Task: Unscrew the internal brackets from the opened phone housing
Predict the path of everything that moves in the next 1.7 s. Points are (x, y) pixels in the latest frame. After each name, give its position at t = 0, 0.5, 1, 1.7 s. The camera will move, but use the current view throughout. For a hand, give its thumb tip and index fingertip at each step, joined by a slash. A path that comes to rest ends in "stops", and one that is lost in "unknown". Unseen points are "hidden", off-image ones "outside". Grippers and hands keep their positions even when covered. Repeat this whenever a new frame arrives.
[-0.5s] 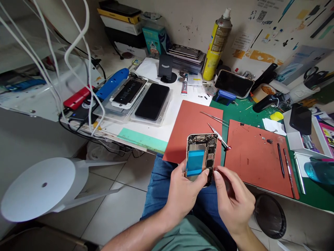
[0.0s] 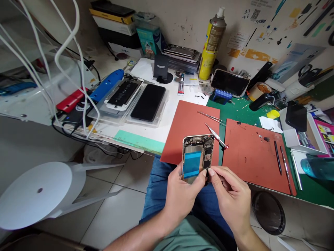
opened phone housing with blue adhesive: (198, 159) (196, 159) (203, 165) (200, 164)
right hand: (211, 173)/(207, 171) (210, 173)/(206, 171) (214, 161)/(212, 156) (214, 171)/(210, 161)

